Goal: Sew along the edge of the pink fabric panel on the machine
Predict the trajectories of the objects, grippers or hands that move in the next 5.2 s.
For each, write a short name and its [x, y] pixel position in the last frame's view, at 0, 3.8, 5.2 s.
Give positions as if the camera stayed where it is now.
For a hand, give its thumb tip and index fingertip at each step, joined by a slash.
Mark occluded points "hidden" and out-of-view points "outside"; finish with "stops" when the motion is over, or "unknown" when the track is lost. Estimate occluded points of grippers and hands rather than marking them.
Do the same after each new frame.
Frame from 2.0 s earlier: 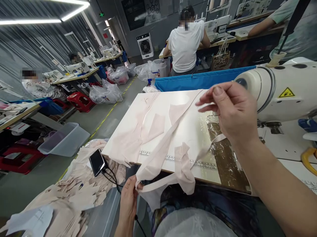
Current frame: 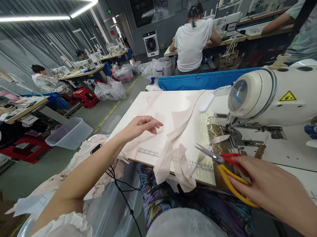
pink fabric panel with strap: [176, 142] [165, 168] [234, 150]
red and yellow scissors: [228, 168] hidden outside
left hand: [161, 122]/[161, 126] [184, 218]/[187, 214] unknown
right hand: [218, 166]/[224, 165] [169, 202]/[173, 204] [279, 189]/[263, 193]

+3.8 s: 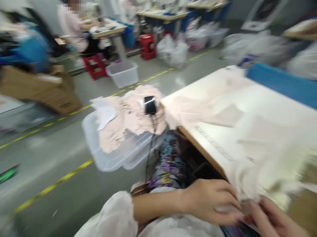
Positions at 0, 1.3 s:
pink fabric panel with strap: [253, 168] outside
right hand: [231, 197]/[225, 199] outside

